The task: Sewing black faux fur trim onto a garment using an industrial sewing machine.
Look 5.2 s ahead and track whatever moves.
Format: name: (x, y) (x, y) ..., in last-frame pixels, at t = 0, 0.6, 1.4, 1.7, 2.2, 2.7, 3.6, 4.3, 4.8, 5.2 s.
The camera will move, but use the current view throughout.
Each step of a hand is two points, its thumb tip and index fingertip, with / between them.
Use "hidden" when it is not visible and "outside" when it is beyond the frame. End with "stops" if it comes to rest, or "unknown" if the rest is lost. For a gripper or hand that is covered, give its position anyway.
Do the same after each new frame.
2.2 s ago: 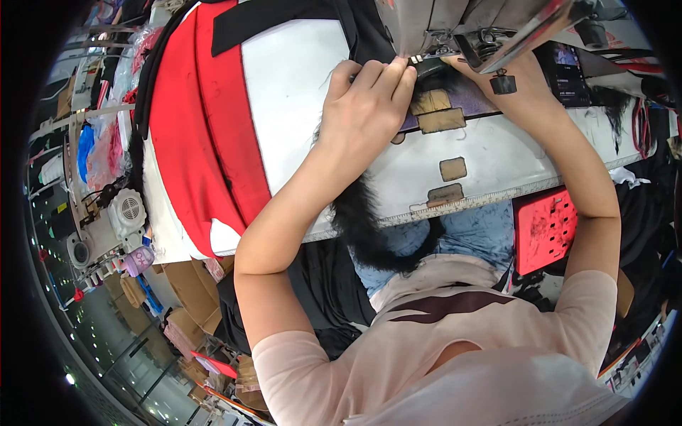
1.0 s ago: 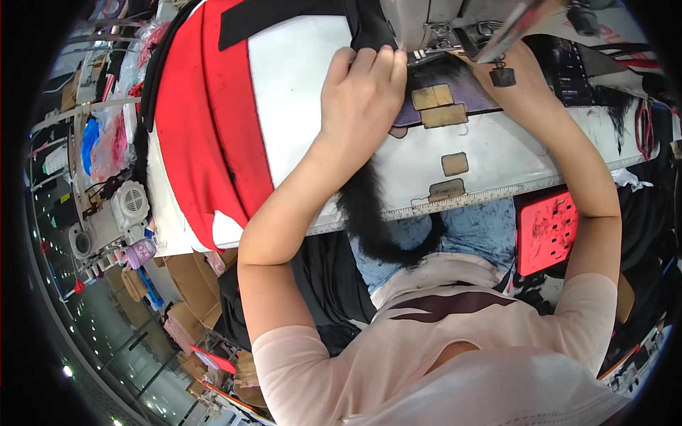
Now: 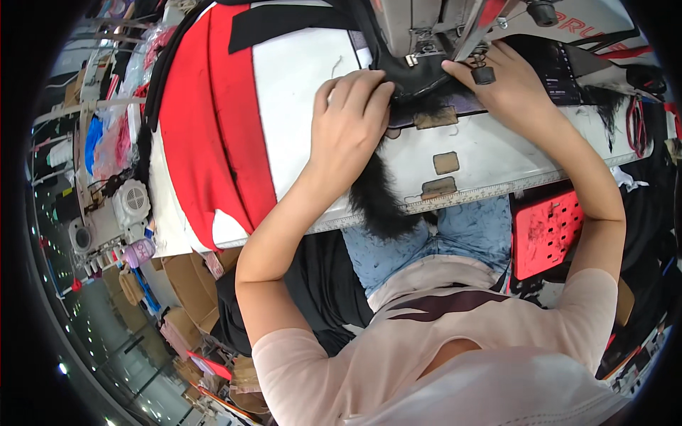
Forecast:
black fabric garment: (410, 77) (426, 70) (412, 74) (429, 64) (415, 73) (401, 74) (415, 68) (413, 73) stops
black faux fur strip: (373, 192) (425, 186) (473, 155) (477, 171) (483, 156) (480, 159) (482, 163) (472, 157) stops
left hand: (378, 113)/(387, 81) (390, 105)/(396, 90) (391, 99)/(396, 84) (391, 83)/(400, 67) (392, 95)/(400, 80) (369, 70)/(382, 54) (393, 86)/(394, 77) (399, 94)/(394, 83) (399, 92)/(395, 80) (399, 89)/(396, 76)
right hand: (476, 86)/(453, 68) (430, 157)/(432, 146) (458, 80)/(427, 59) (467, 92)/(458, 61) (452, 88)/(423, 70) (446, 91)/(407, 75) (453, 90)/(421, 73) (445, 89)/(426, 70) (429, 88)/(433, 70) (424, 86)/(430, 62)

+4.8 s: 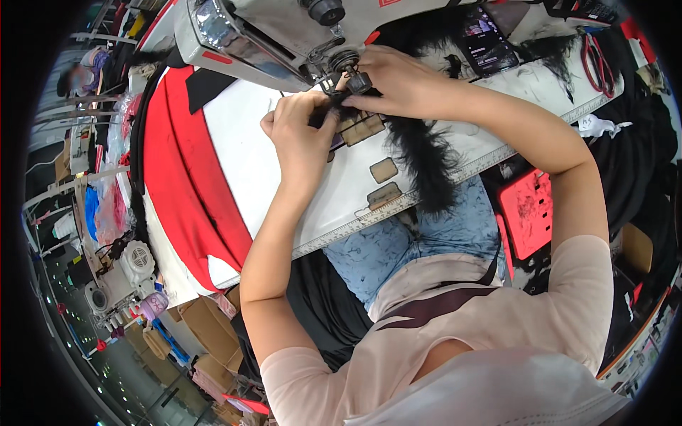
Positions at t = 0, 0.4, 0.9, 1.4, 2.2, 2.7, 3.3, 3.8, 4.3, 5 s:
black fabric garment: (337, 97) (337, 95) (335, 99) (343, 92) (346, 91) (355, 86) (343, 87) stops
black faux fur strip: (423, 158) (422, 158) (418, 160) (418, 155) (426, 155) (428, 149) (440, 155) stops
left hand: (333, 114)/(326, 104) (332, 112)/(326, 100) (324, 113)/(326, 95) (327, 113)/(323, 99) (327, 117)/(333, 100) (329, 115)/(335, 99) (326, 113)/(332, 95) (322, 106)/(326, 94) stops
right hand: (355, 103)/(356, 84) (352, 102)/(352, 77) (355, 102)/(340, 86) (360, 94)/(354, 80) (401, 105)/(361, 88) (418, 98)/(406, 84) (388, 96)/(359, 83) (366, 96)/(366, 86) (360, 90)/(351, 78) (366, 93)/(354, 82)

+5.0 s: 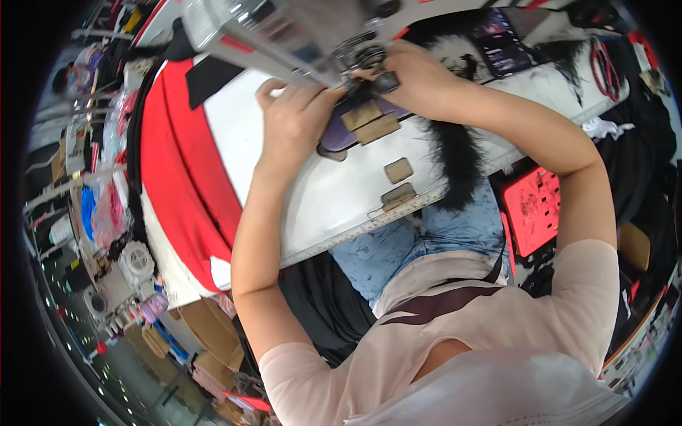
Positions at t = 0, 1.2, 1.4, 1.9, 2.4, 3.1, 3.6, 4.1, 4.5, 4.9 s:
left hand: (329, 105)/(336, 92) (332, 114)/(346, 92) (325, 108)/(340, 87) (344, 106)/(346, 86) (338, 112)/(344, 93) (337, 110)/(342, 90) (336, 113)/(340, 96) (335, 109)/(337, 97) stops
right hand: (379, 89)/(366, 78) (395, 90)/(352, 82) (389, 87)/(346, 81) (386, 82)/(351, 72) (388, 85)/(355, 74) (375, 75)/(379, 74) (390, 90)/(354, 83) (390, 87)/(362, 80) (377, 86)/(368, 74) (373, 95)/(362, 79)

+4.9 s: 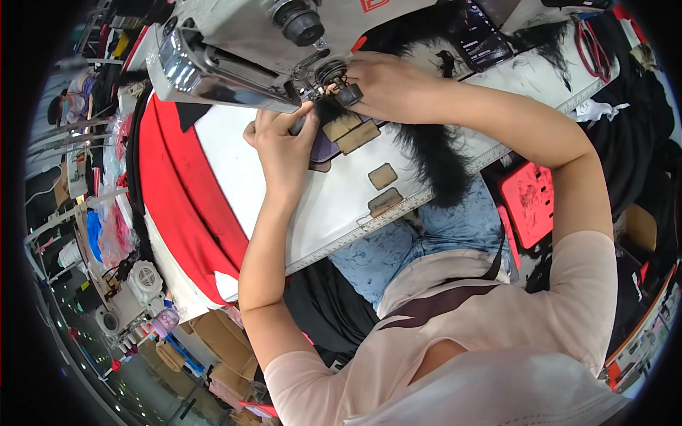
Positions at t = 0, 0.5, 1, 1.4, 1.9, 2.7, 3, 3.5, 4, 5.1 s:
left hand: (316, 116)/(309, 107) (319, 114)/(307, 103) (321, 126)/(323, 108) (329, 132)/(328, 109) (324, 120)/(324, 100) (322, 122)/(324, 102) (320, 118)/(323, 98) (322, 115)/(325, 100) (324, 111)/(319, 98) (322, 116)/(320, 102)
right hand: (353, 103)/(341, 89) (354, 96)/(340, 76) (366, 105)/(344, 98) (373, 100)/(336, 98) (361, 95)/(338, 89) (371, 95)/(328, 95) (361, 95)/(346, 86) (358, 93)/(339, 77) (349, 94)/(339, 70) (362, 88)/(338, 84)

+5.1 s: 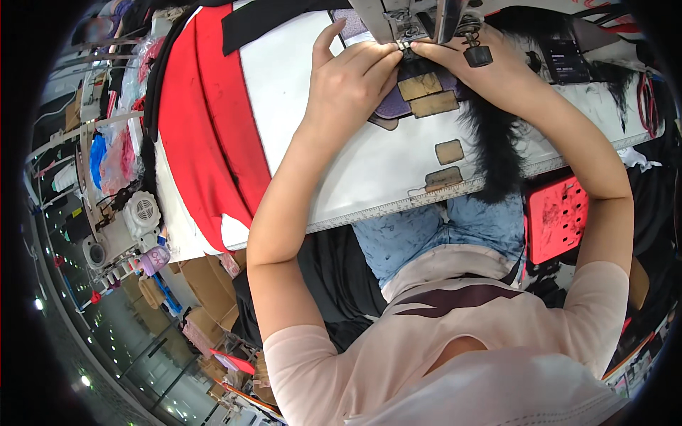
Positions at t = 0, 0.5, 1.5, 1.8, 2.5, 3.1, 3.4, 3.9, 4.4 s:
black fabric garment: (410, 59) (411, 58) (470, 51) (446, 49) stops
black faux fur strip: (494, 144) (491, 142) (470, 140) (378, 183) (377, 162) (391, 161) (389, 163) stops
red-handled scissors: (647, 101) (647, 101) (647, 101) (653, 95) (652, 151) (492, 138) (484, 128) (476, 123) (469, 121)
left hand: (392, 73)/(397, 57) (391, 65)/(397, 54) (449, 81)/(441, 73) (383, 70)/(385, 75) (395, 57)/(401, 67) (406, 56)/(403, 63) (404, 57)/(409, 69) (398, 56)/(405, 68) (396, 60)/(401, 73)
right hand: (443, 58)/(417, 46) (446, 54)/(415, 42) (494, 94)/(478, 73) (634, 101)/(640, 90) (639, 159)/(645, 150) (494, 176)/(495, 164) (491, 154)/(489, 154) (486, 150)/(491, 157) (481, 141)/(484, 157)

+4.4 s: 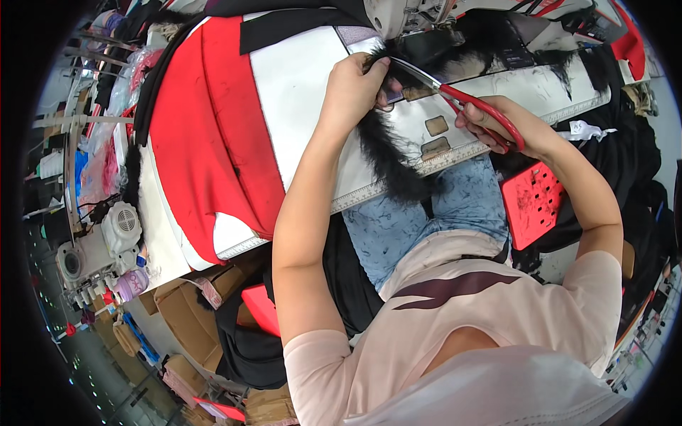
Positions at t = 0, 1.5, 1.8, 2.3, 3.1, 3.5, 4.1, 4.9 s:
black fabric garment: (428, 47) (428, 47) (428, 47) (428, 47) (428, 47) (428, 47) (422, 43) (415, 55)
black faux fur strip: (382, 151) (379, 195) (384, 197) (392, 199) (562, 166) (546, 129) (506, 113) (506, 113)
red-handled scissors: (452, 94) (466, 120) (464, 118) (455, 112) (584, 75) stops
left hand: (388, 60)/(391, 72) (363, 113)/(373, 117) (368, 120)/(377, 124) (375, 124)/(382, 128) (533, 186)/(522, 174) (535, 154)/(528, 141) (354, 69)/(352, 65) (359, 19)/(362, 7)
right hand: (463, 107)/(464, 131) (488, 124)/(477, 157) (479, 132)/(487, 152) (467, 121)/(470, 144) (580, 83)/(593, 85) (547, 128)/(535, 105) (427, 87)/(406, 58) (441, 65)/(408, 48)

